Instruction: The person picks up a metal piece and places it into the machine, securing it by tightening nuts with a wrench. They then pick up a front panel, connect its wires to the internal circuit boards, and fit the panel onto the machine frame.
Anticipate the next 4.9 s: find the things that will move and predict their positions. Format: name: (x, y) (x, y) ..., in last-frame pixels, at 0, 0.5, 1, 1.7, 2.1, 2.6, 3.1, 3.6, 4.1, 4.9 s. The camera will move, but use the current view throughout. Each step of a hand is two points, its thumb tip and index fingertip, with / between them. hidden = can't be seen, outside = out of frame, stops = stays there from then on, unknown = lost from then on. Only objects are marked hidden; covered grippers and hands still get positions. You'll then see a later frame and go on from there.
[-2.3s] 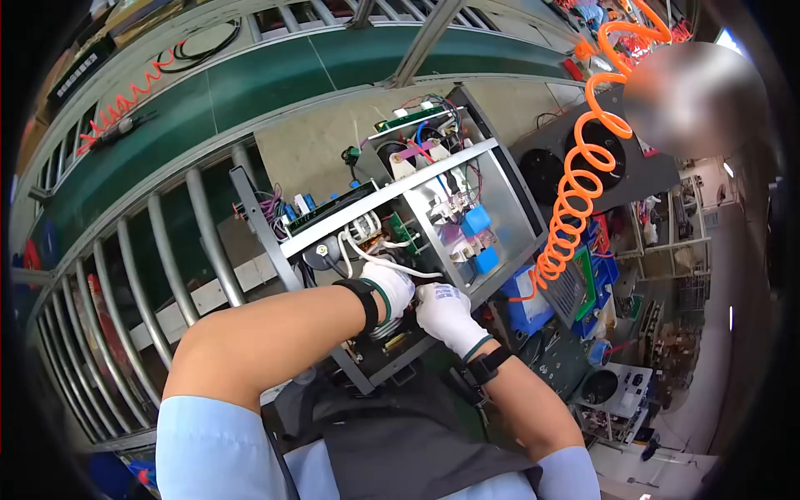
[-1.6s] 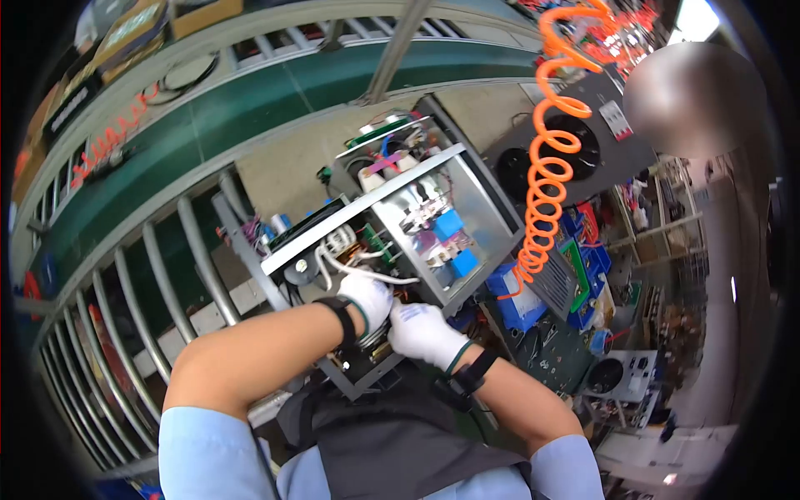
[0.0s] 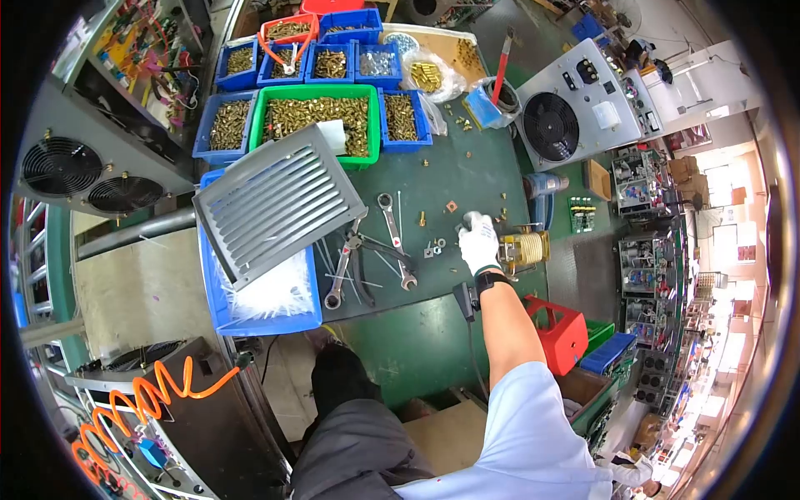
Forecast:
small silver nut: (441, 242) (441, 242) (440, 245) (439, 245) (392, 332) (316, 455) outside outside outside hidden

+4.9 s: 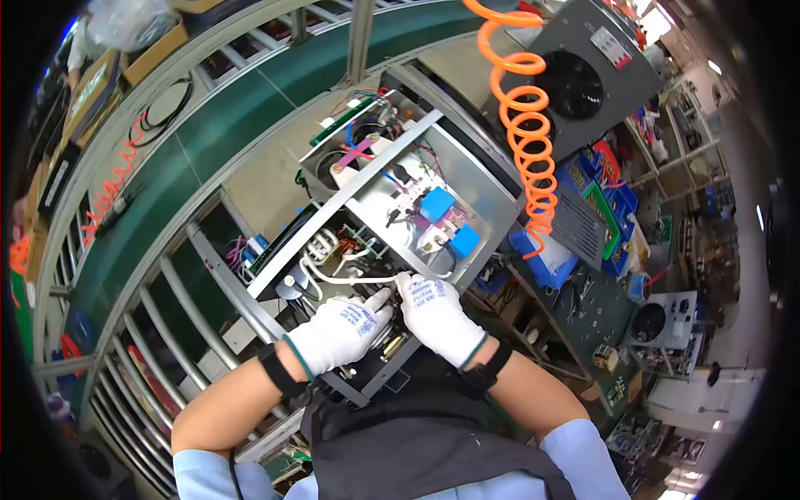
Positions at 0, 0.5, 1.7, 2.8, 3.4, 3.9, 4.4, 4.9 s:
left hand: (366, 333)/(386, 310) (294, 350)/(297, 331) (300, 345)/(303, 327) (301, 341)/(303, 325) (300, 339)/(305, 325) (302, 338)/(308, 321) (295, 331)/(305, 317) (284, 321)/(294, 306)
right hand: (405, 293)/(404, 287) (401, 299)/(397, 294) (418, 301)/(424, 296) (395, 296)/(408, 312) (400, 295)/(405, 299) (393, 296)/(403, 311) (409, 305)/(423, 303) (405, 309)/(417, 307)

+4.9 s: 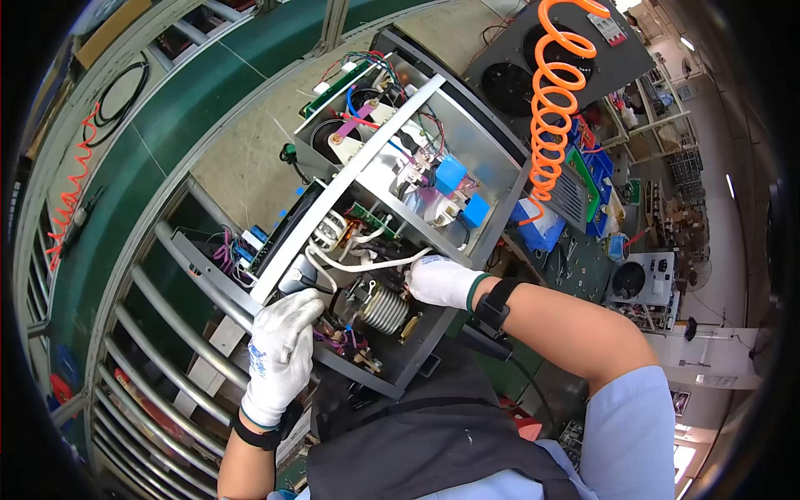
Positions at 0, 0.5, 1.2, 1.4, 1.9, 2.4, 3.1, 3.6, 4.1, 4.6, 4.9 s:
black-handled pliers: hidden hidden hidden hidden hidden hidden hidden hidden (562, 254) (567, 254) (579, 271)
left hand: (306, 327)/(319, 309) (305, 328)/(317, 312) (310, 331)/(323, 310) (310, 332)/(325, 312) (313, 332)/(326, 311) (316, 332)/(328, 311) (317, 332)/(327, 309) (311, 330)/(321, 303) (426, 293)/(424, 261) (561, 224)/(564, 210) (566, 227)/(567, 212)
right hand: (419, 287)/(430, 284) (413, 282)/(419, 290) (414, 293)/(426, 300) (410, 287)/(422, 297) (415, 294)/(423, 295) (421, 295)/(427, 292) (420, 297)/(424, 289) (426, 329)/(419, 296) (553, 281)/(552, 284) (556, 261)/(557, 263) (572, 272)/(576, 274)

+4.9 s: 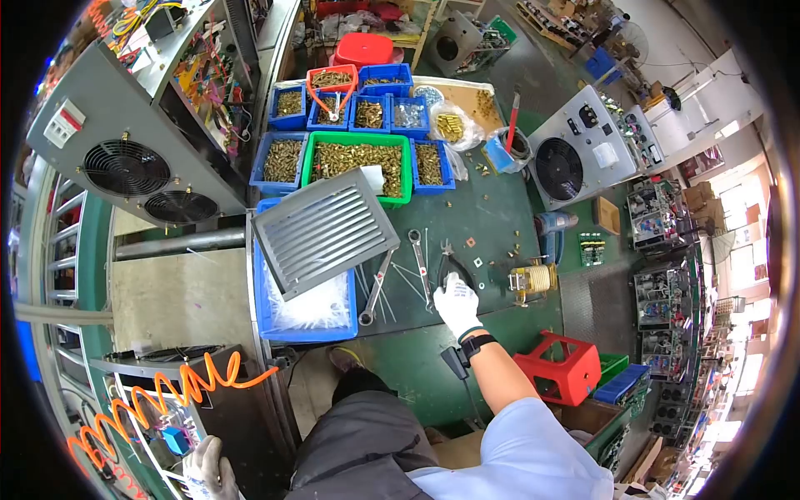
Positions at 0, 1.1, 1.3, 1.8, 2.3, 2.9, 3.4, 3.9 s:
silver combination wrench: (421, 267) (335, 449) (253, 485) outside outside outside (266, 484) outside
silver combination wrench: (376, 289) (376, 289) (376, 289) (385, 285) (359, 343) (304, 460) outside outside
left hand: (223, 463)/(216, 442) (332, 446)/(325, 407) (280, 466)/(276, 448) outside outside outside outside outside
right hand: (438, 287)/(450, 277) (338, 455)/(314, 439) (381, 348)/(375, 332) (383, 335)/(369, 311) (413, 277)/(413, 268) (229, 496)/(238, 480) outside outside

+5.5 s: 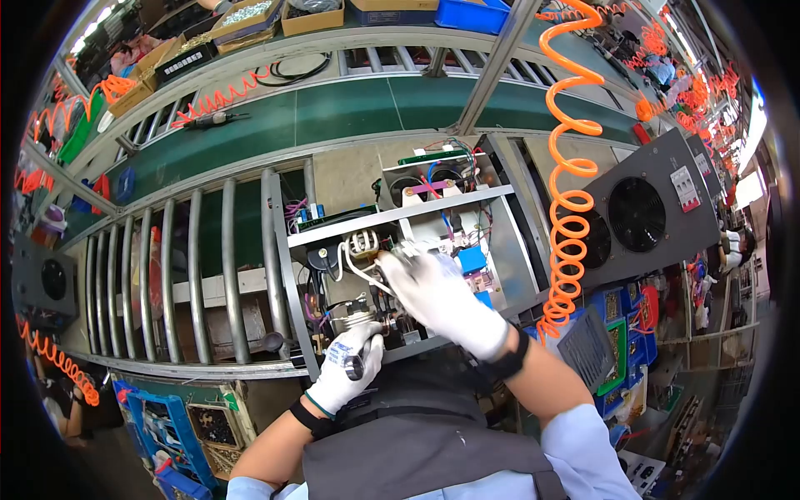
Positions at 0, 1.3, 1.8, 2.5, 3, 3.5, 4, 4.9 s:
silver combination wrench: (365, 349) (364, 357) (364, 355) (367, 359) (366, 361) stops
silver combination wrench: (406, 272) (401, 255) (426, 352) (422, 259) (425, 353) (411, 252) (428, 355) (362, 298)
right hand: (395, 279)/(390, 261) (382, 251)/(387, 255) (421, 365)/(421, 361) (408, 261)/(402, 250) (411, 363)/(411, 356) (399, 259)/(397, 250) (419, 368)/(421, 359) (357, 298)/(360, 282)

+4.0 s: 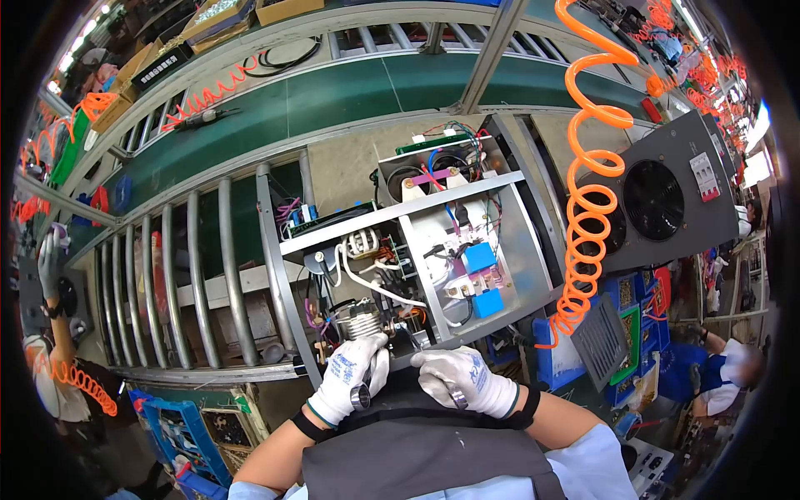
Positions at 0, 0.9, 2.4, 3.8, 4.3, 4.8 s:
silver combination wrench: (432, 367) (360, 310) (393, 281) (461, 261) hidden hidden
right hand: (424, 381)/(426, 373) (354, 311)/(357, 293) (374, 260)/(388, 273) (467, 233)/(444, 263) unknown

